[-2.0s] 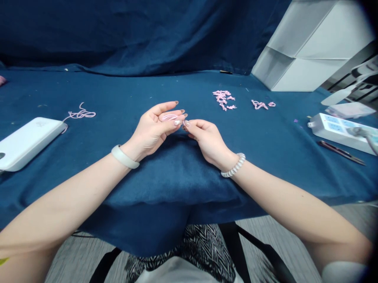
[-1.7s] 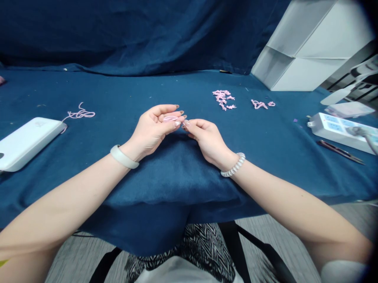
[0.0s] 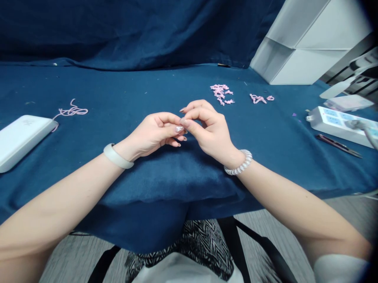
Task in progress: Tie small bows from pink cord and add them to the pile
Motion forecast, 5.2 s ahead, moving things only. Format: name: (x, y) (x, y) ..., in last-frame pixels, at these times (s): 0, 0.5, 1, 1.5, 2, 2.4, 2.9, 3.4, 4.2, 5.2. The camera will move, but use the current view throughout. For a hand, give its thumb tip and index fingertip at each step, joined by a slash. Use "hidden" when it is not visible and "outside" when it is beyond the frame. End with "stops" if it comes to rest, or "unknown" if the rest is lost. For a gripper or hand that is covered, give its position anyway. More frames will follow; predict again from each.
short pink cord: (181, 127) (180, 134) (177, 123) (170, 119) (181, 129) (182, 134) (182, 137) (177, 130) (175, 120) (172, 115)
left hand: (188, 130)/(183, 127) (189, 138)/(184, 136) (183, 118)/(166, 115) (177, 111)/(160, 112) (188, 129)/(172, 124) (190, 133)/(180, 134) (190, 136)/(181, 135) (187, 126)/(175, 125) (181, 115)/(170, 118) (176, 113)/(166, 114)
right hand: (181, 121)/(181, 126) (177, 131)/(179, 132) (181, 119)/(183, 124) (174, 119)/(178, 124) (181, 117)/(183, 121) (180, 120)/(181, 129) (179, 122)/(179, 126) (175, 123)/(180, 138) (185, 126)/(183, 126) (179, 133)/(170, 123)

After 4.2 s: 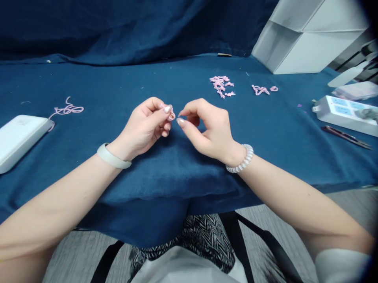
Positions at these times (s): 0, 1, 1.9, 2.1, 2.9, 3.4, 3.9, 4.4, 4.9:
short pink cord: (171, 115) (168, 110) (177, 127) (178, 128) (176, 123) (176, 122) (176, 123) (173, 124) (178, 139)
left hand: (177, 109)/(166, 113) (172, 108)/(162, 109) (184, 126)/(172, 127) (186, 127)/(173, 128) (184, 120)/(172, 122) (183, 120)/(171, 123) (180, 124)/(170, 125) (180, 120)/(167, 123) (190, 143)/(175, 138)
right hand: (182, 121)/(180, 121) (176, 128)/(166, 118) (171, 119)/(179, 135) (174, 122)/(182, 131) (181, 122)/(182, 130) (177, 123)/(187, 135) (179, 127)/(185, 139) (183, 128)/(180, 129) (180, 137)/(188, 130)

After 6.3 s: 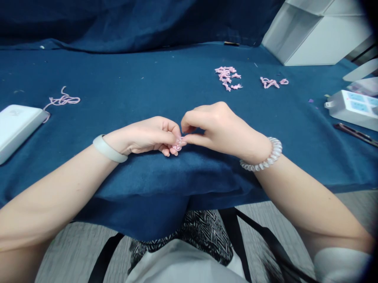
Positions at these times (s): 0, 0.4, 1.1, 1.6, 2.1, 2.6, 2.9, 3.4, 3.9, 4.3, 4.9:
short pink cord: (180, 143) (179, 148) (177, 137) (177, 134) (178, 131) (182, 133) (184, 135) (183, 139) (183, 137) (183, 133) (184, 113)
left hand: (183, 148)/(180, 147) (182, 152)/(182, 153) (181, 141)/(179, 136) (180, 136)/(178, 132) (181, 135)/(178, 131) (186, 136)/(179, 133) (189, 136)/(181, 135) (185, 136)/(182, 137) (178, 122)/(180, 122) (174, 114)/(178, 119) (180, 113)/(177, 113)
right hand: (179, 139)/(188, 137) (179, 144)/(185, 142) (187, 135)/(184, 140) (186, 136)/(182, 140) (184, 138)/(184, 138) (187, 134)/(184, 118) (184, 141)/(181, 122) (182, 143)/(182, 128) (182, 139)/(175, 136) (182, 131)/(181, 136) (185, 111)/(188, 117)

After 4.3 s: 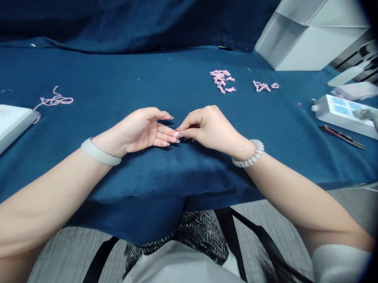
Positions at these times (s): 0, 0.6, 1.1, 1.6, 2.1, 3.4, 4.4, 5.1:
short pink cord: (178, 134) (180, 115) (178, 112) (180, 112) (180, 116) (181, 119) (185, 125) (184, 124)
left hand: (170, 116)/(174, 120) (176, 115)/(173, 115) (177, 115)/(176, 115) (177, 114)/(173, 116) (182, 119)/(174, 110) (177, 120)/(179, 118) (179, 128)/(183, 127) (178, 124)/(175, 128)
right hand: (177, 133)/(177, 137) (180, 113)/(183, 119) (175, 113)/(182, 115) (174, 111)/(181, 115) (174, 117)/(177, 108) (177, 122)/(183, 120) (178, 128)/(184, 127) (178, 128)/(184, 127)

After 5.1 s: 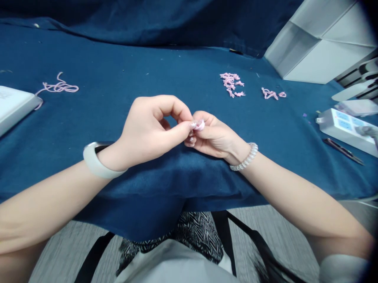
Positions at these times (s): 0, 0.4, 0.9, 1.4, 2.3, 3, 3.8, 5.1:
short pink cord: (199, 125) (200, 124) (199, 123) (197, 120) (188, 106) (189, 114) (188, 113) (189, 117)
left hand: (193, 125)/(190, 129) (197, 123)/(194, 122) (194, 123)/(193, 124) (196, 121)/(190, 123) (184, 105)/(180, 106) (190, 110)/(183, 121) (188, 106)/(183, 120) (188, 116)/(180, 126)
right hand: (193, 129)/(198, 128) (195, 128)/(199, 126) (194, 128)/(198, 125) (193, 124)/(196, 123) (194, 115)/(197, 116) (190, 107)/(191, 117) (190, 113)/(186, 116) (186, 116)/(192, 126)

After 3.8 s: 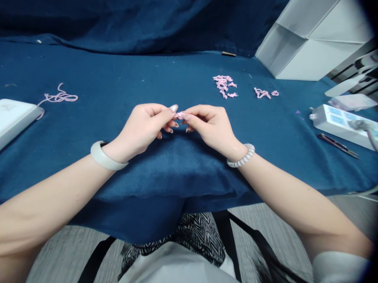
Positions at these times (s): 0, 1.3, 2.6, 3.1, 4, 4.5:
short pink cord: (180, 116) (182, 120) (178, 119) (179, 122) (175, 117) (181, 124)
left hand: (179, 110)/(176, 123) (181, 118)/(174, 129) (178, 113)/(174, 125) (180, 117)/(175, 130) (175, 106)/(177, 118) (180, 120)/(175, 128)
right hand: (181, 116)/(178, 119) (179, 119)/(185, 128) (175, 121)/(182, 130) (176, 122)/(182, 132) (178, 121)/(182, 131) (185, 114)/(181, 117)

